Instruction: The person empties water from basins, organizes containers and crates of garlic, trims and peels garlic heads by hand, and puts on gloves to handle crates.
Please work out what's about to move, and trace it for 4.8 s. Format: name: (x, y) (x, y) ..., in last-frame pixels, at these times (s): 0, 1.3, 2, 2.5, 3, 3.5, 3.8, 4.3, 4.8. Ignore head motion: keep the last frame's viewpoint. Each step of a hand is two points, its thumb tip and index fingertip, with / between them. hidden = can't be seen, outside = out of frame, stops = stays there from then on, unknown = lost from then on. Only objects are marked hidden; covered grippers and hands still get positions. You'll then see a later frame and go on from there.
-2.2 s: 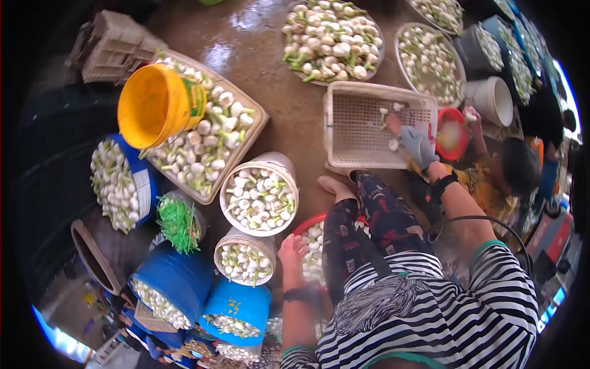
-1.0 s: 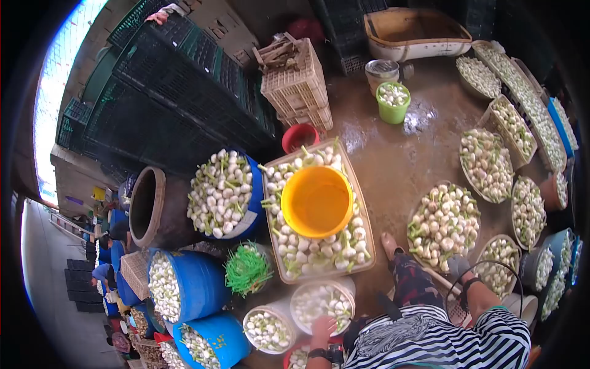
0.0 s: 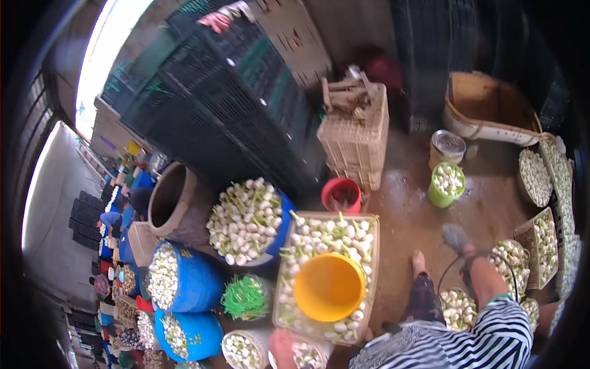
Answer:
dark green plastic crate: (189, 54) (189, 54) (220, 48) (221, 44) (225, 63) (233, 99) (271, 156) (331, 184) (335, 189)
bunch of pink and white work gloves: (224, 18) (224, 18) (224, 18) (223, 15) (245, 29) (286, 61) (322, 118) (361, 157) (346, 159)
blue plaid cloth: hidden hidden hidden hidden hidden (243, 44) (272, 113) (315, 175) (317, 180)
left hand: (279, 332)/(281, 329) (192, 63)/(193, 74) (197, 30)/(194, 33) (192, 18)/(194, 22) unknown
right hand: (444, 228)/(443, 237) (317, 14)/(316, 20) (258, 19)/(252, 24) (261, 20)/(253, 20) unknown

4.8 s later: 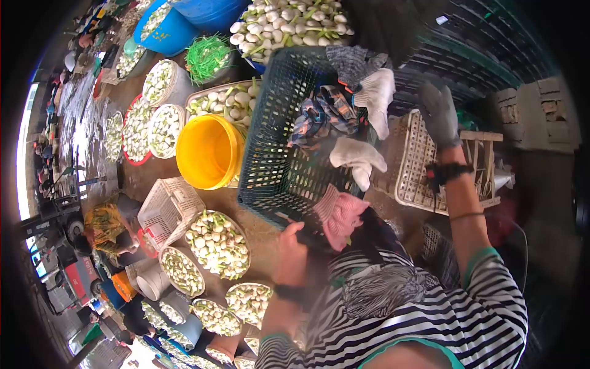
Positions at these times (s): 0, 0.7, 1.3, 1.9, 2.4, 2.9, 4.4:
dark green plastic crate: (304, 148) (303, 133) (315, 134) (300, 141) (303, 136) (306, 132) (317, 143)
bunch of pink and white work gloves: (357, 161) (348, 132) (351, 138) (346, 138) (349, 151) (362, 125) (316, 83)
blue plaid cloth: (323, 117) (307, 116) (318, 123) (308, 121) (312, 119) (310, 116) (316, 121)
left hand: (303, 226)/(300, 220) (331, 200)/(324, 191) (331, 202)/(324, 194) (311, 191)/(314, 193) (342, 181)/(339, 172) (358, 139)/(358, 129) (318, 72)/(323, 67)
right hand: (436, 95)/(426, 86) (355, 208)/(351, 205) (336, 189)/(337, 186) (334, 190)/(338, 193) (336, 187)/(339, 185) (341, 189)/(348, 185) (345, 190)/(348, 185)

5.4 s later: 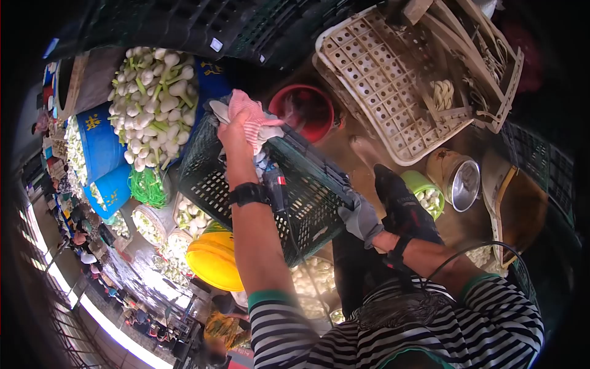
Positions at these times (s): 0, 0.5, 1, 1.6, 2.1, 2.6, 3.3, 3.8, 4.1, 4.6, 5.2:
dark green plastic crate: (272, 189) (287, 190) (247, 181) (266, 177) (276, 180) (273, 212) (352, 226) (396, 231) (412, 236) (417, 220) (426, 218)
bunch of pink and white work gloves: (249, 122) (226, 121) (289, 111) (291, 122) (291, 122) hidden hidden hidden hidden hidden hidden
blue plaid cloth: (265, 164) (272, 180) (248, 167) (247, 158) (228, 201) (123, 340) (190, 215) (285, 150) (299, 126) (299, 123) (302, 118)
left hand: (246, 108)/(239, 103) (242, 123)/(220, 99) (314, 97)/(315, 101) (263, 168)/(231, 162) (221, 220)/(201, 206) (164, 330)/(147, 318) (185, 228)/(178, 212) (263, 148)/(258, 142) (278, 126)/(271, 118) (289, 123)/(282, 120) (304, 136)/(294, 137)
right hand: (343, 209)/(348, 191) (343, 210)/(346, 190) (341, 208)/(342, 191) (339, 206)/(343, 195) (343, 200)/(341, 193) (367, 235)/(363, 218) (436, 258)/(432, 247) (467, 264)/(465, 254) (468, 267)/(470, 254) (467, 259)/(466, 252) (461, 260)/(462, 258)

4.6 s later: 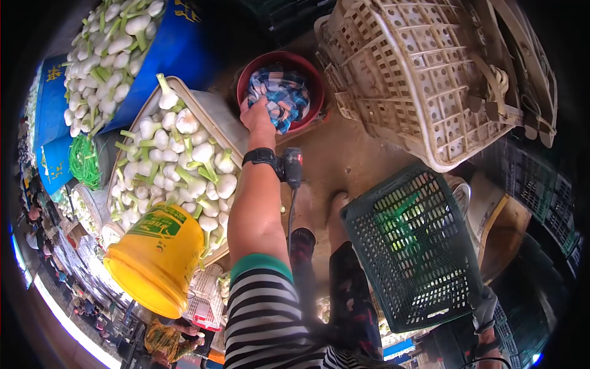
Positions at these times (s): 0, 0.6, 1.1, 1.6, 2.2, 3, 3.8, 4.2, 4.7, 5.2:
dark green plastic crate: (415, 247) (422, 243) (418, 248) (423, 251) (476, 307) hidden (137, 340) (140, 313) (99, 270) (104, 241)
yellow bucket: (155, 259) (155, 259) (155, 259) (155, 259) (155, 259) (155, 259) (157, 255) (165, 246) (167, 252) (175, 250)
left hand: (265, 94)/(256, 91) (284, 114)/(267, 116) (285, 125)/(284, 123) (311, 152)/(315, 156) (433, 335)/(435, 314) unknown
right hand: (474, 296)/(472, 289) (465, 297)/(465, 295) (462, 301)/(461, 299) (462, 313)/(460, 310) outside/(478, 363) unknown

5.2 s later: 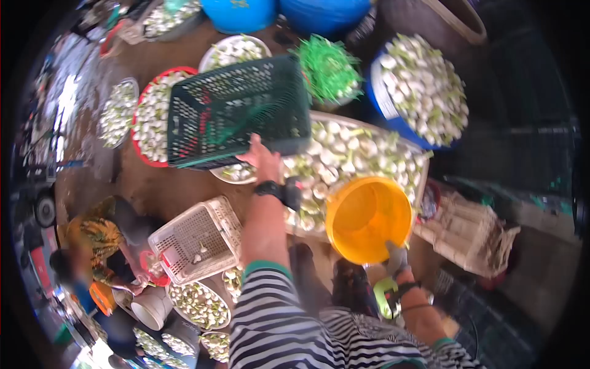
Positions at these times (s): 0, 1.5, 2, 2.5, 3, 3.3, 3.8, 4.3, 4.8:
dark green plastic crate: (240, 113) (245, 125) stops
yellow bucket: (370, 220) (421, 183) stops
white garlic head with green stalk: hidden hidden hidden hidden hidden hidden (342, 185) (348, 214) (346, 223)
left hand: (257, 135)/(239, 153) (338, 172)/(328, 175) (329, 172)/(329, 176) (328, 173)/(324, 175) (260, 209)/(254, 210) (324, 194)/(322, 190) (349, 186)/(348, 188) (347, 217)/(348, 217) (342, 219)/(345, 221)
right hand: (388, 242)/(383, 242) (399, 281)/(393, 277) (381, 301)/(377, 300) (379, 294)/(377, 293) (377, 285)/(374, 283) (377, 280)/(374, 280) (380, 271)/(379, 267) (357, 214)/(354, 205) (355, 209)/(350, 212)

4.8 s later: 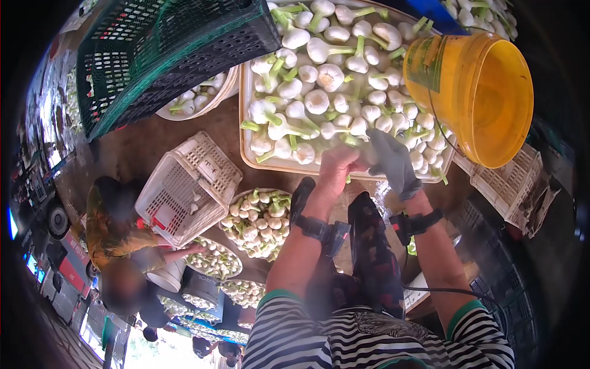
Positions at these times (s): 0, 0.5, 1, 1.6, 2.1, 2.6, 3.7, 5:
white garlic head with green stalk: (362, 157) (379, 162) (386, 176) (397, 179) (399, 192) (394, 184) (350, 167) (359, 149)
left hand: (356, 150)/(360, 153) (363, 156)/(367, 157) (387, 179)/(389, 174) (385, 169)/(385, 163) (394, 184)/(397, 187) (392, 179)/(391, 177) (322, 159)/(313, 158) (346, 162)/(348, 162)
right hand: (378, 135)/(368, 137) (391, 145)/(379, 146) (394, 181)/(397, 162) (415, 178)/(400, 164) (407, 174)/(396, 167) (399, 185)/(401, 170) (351, 164)/(350, 159) (376, 165)/(372, 141)

